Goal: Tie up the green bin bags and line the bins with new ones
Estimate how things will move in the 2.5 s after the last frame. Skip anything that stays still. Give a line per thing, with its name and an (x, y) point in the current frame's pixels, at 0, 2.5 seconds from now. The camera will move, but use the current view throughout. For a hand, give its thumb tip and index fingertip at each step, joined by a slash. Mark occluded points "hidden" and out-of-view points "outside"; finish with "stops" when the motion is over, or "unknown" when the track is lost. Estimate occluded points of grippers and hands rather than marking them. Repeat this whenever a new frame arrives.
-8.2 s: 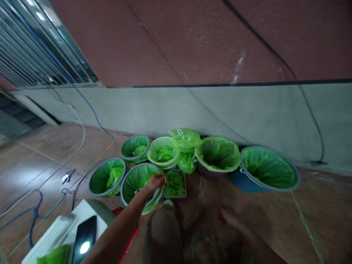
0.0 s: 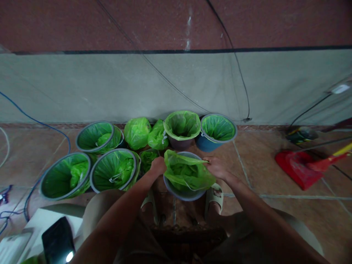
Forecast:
left hand: (166, 166)/(166, 168) (161, 150)/(164, 148)
right hand: (203, 163)/(202, 167) (217, 190)/(214, 190)

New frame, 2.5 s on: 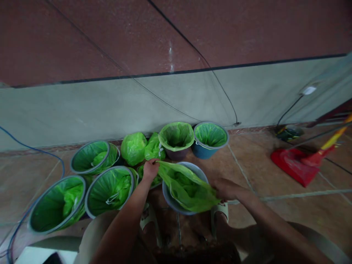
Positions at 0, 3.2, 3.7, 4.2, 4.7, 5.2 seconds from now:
left hand: (157, 163)/(160, 161) (188, 185)/(185, 180) (193, 189)/(192, 184) (191, 188)/(193, 181) stops
right hand: (218, 198)/(215, 199) (198, 192)/(198, 189) (194, 191)/(194, 189) (194, 187)/(194, 185) (199, 185)/(197, 186) (197, 183)/(195, 186)

